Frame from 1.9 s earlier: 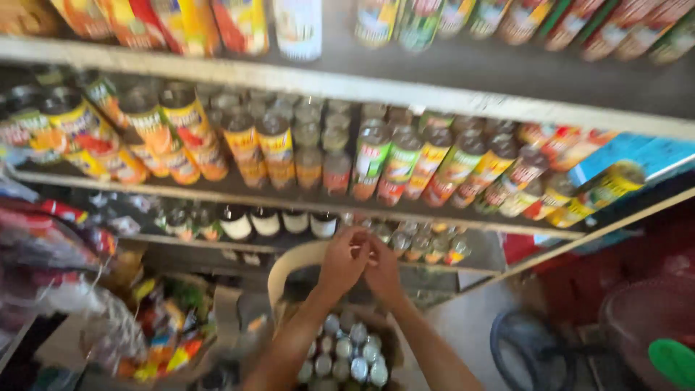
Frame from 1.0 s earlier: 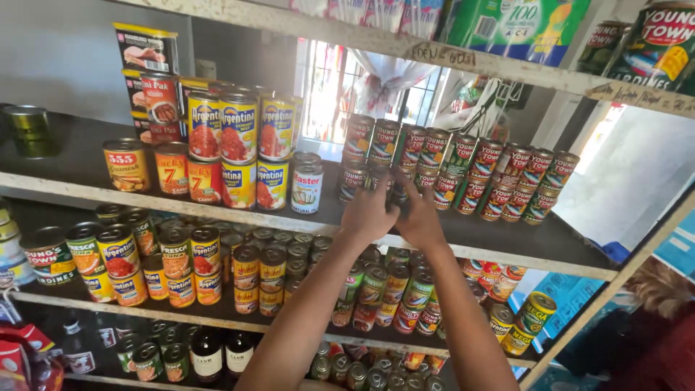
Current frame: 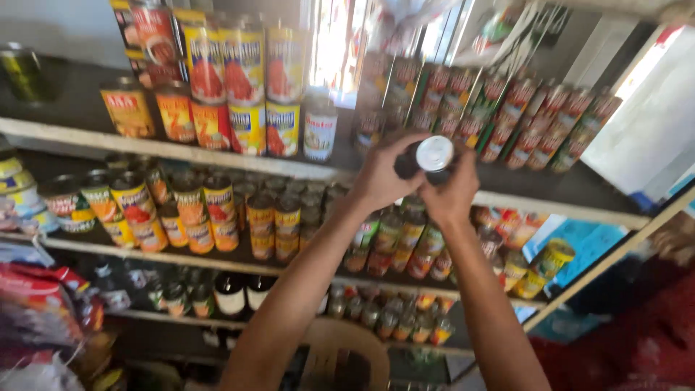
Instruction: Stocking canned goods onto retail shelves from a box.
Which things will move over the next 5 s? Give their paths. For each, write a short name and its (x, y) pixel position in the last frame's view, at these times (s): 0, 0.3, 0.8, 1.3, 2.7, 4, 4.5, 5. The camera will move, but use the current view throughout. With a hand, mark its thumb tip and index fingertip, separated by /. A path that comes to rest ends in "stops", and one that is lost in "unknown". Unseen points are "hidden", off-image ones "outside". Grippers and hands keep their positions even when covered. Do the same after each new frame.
green Young's Town sardine can: (427, 159) (442, 250) (383, 384) outside hidden hidden hidden hidden
Young's Town sardine can: (393, 123) (393, 123) (393, 123) (393, 123) (393, 123) (384, 129) (433, 280) (385, 385)
left hand: (423, 177)/(426, 139) (429, 269)/(433, 235) outside/(356, 381) outside (393, 159)/(397, 145) (388, 148)/(372, 116) (426, 292)/(424, 246) outside/(385, 367)
right hand: (419, 176)/(449, 147) (417, 255)/(458, 233) (377, 390)/(388, 370) outside (392, 156)/(400, 137) (383, 146)/(397, 112) (409, 278)/(456, 266) (380, 390)/(390, 367)

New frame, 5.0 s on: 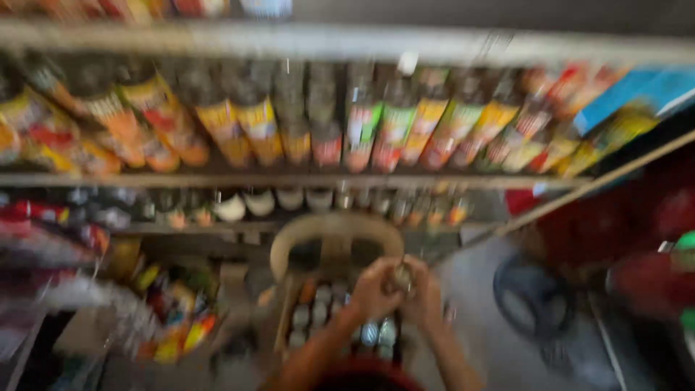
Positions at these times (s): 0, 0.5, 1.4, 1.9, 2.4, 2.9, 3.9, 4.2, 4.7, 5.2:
Young's Town sardine can: (400, 278) (392, 298) hidden hidden hidden hidden hidden hidden hidden hidden
green and white 555 can: (363, 117) (363, 117) (363, 117) (363, 117) (333, 118) (335, 128) (341, 279) (322, 286) (300, 294) (301, 278)
left hand: (401, 293)/(399, 261) (394, 317)/(393, 298) (368, 321)/(363, 312) (366, 189)/(362, 176) (353, 137)/(328, 102) (358, 139)/(337, 109) (354, 287)/(345, 265) (341, 296)/(329, 276) (306, 299)/(296, 282) (303, 286)/(292, 270)
right hand: (395, 281)/(405, 260) (393, 304)/(396, 283) (375, 318)/(377, 303) (360, 191)/(361, 175) (352, 140)/(355, 108) (357, 148)/(357, 131) (347, 291)/(349, 259) (362, 326)/(356, 290) (360, 325)/(359, 297) (364, 330)/(361, 305)

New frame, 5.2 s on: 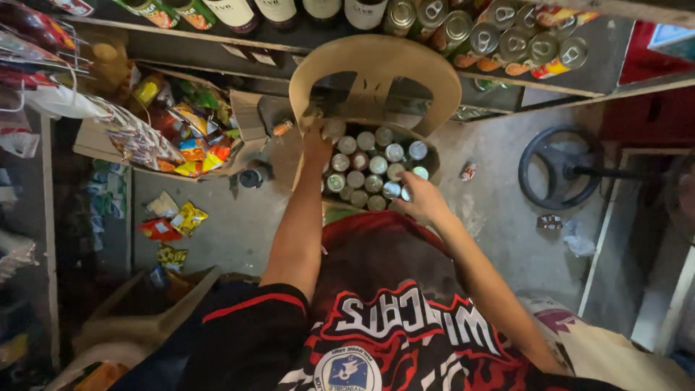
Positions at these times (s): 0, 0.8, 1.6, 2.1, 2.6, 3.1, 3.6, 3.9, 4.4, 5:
green and white 555 can: (332, 129) hidden hidden hidden (341, 143) stops
green Fresca tuna can: outside outside outside (537, 37) (395, 144) (375, 162) (359, 154) stops
left hand: (331, 136)/(320, 115) outside outside (498, 72)/outside (389, 158)/(390, 130) (379, 168)/(375, 150) (362, 164)/(352, 147) (375, 163)/(372, 155) (520, 24)/outside outside
right hand: (395, 201)/(398, 174) outside outside (482, 60)/(544, 41) (385, 155)/(395, 131) (372, 169)/(380, 149) (361, 171)/(366, 147) (368, 167)/(371, 155) (510, 16)/outside outside

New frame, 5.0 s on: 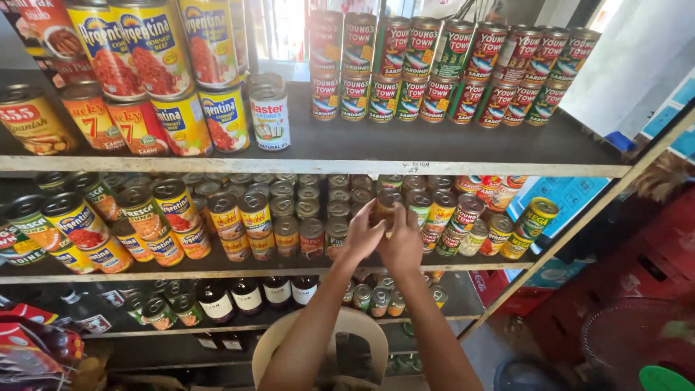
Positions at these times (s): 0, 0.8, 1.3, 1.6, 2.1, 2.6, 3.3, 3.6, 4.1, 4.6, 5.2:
small yellow can: (388, 205) (374, 273) (354, 355) (349, 381) outside outside stops
green Fresca tuna can: (418, 206) (418, 206) (418, 206) (418, 206) (418, 206) (418, 206) (418, 206) (418, 206) (416, 219) (414, 224) (399, 259)
left hand: (386, 222)/(383, 202) (375, 290)/(366, 259) (359, 367)/(349, 342) (357, 387)/(351, 375) outside/(348, 390) outside (408, 267)/(399, 241) (423, 237)/(401, 201) (416, 239)/(400, 205) (413, 241)/(402, 211) (395, 282)/(384, 251)
right hand: (381, 228)/(397, 203) (371, 290)/(383, 283) (356, 361)/(359, 341) (353, 389)/(350, 368) outside/(343, 385) outside (403, 260)/(425, 238) (423, 232)/(433, 202) (420, 236)/(425, 215) (415, 237)/(425, 227) (395, 275)/(411, 269)

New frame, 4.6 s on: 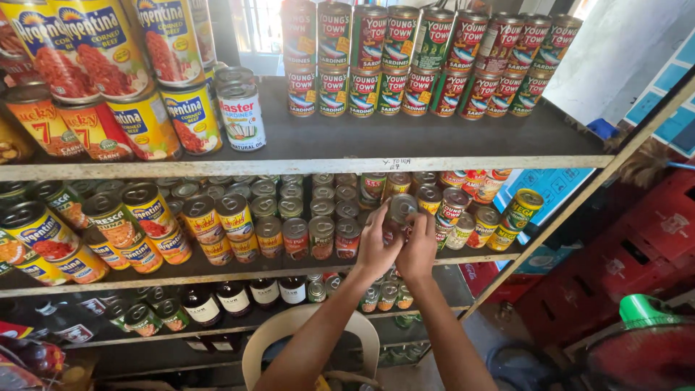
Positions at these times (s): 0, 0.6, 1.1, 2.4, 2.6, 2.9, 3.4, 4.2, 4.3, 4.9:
green Fresca tuna can: (400, 214) (384, 251) (352, 338) hidden hidden hidden hidden hidden hidden hidden
small yellow can: (235, 217) (235, 217) (235, 217) (235, 217) (235, 217) (235, 217) (234, 225) (252, 251) (260, 256) (329, 355)
left hand: (400, 231)/(388, 200) (381, 273)/(369, 243) (358, 358)/(344, 334) (311, 363)/(305, 351) (287, 318)/(278, 302) (248, 258)/(232, 239) (240, 243)/(219, 218) (251, 267)/(236, 240) (260, 274)/(245, 246) (335, 367)/(332, 347)
right hand: (402, 227)/(411, 217) (382, 267)/(397, 259) (354, 352)/(366, 344) (305, 364)/(309, 350) (285, 320)/(293, 303) (252, 258)/(265, 231) (237, 237)/(242, 220) (241, 263)/(260, 262) (246, 271)/(268, 270) (331, 364)/(335, 338)

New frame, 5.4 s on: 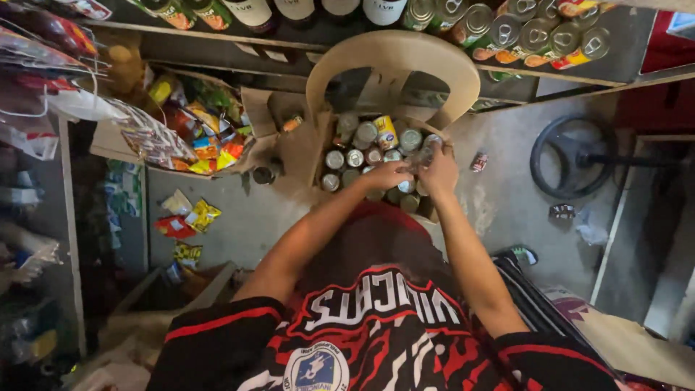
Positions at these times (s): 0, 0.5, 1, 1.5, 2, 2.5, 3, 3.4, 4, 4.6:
small yellow can: (431, 147) (421, 147) (412, 128) hidden hidden hidden hidden hidden (406, 127) (406, 127)
small yellow can: outside outside outside outside outside outside outside (392, 60) (415, 153) (421, 149)
left hand: (413, 179)/(415, 174) (395, 176)/(391, 165) (389, 164)/(386, 154) (318, 43)/(308, 19) outside outside outside (377, 77)/(375, 36) (413, 163)/(419, 153) (380, 162)/(376, 159)
right hand: (420, 166)/(433, 142) (415, 155)/(429, 137) (401, 147)/(408, 129) (339, 31)/(338, 20) outside outside outside (368, 76)/(420, 30) (406, 160)/(416, 142) (420, 152)/(433, 133)

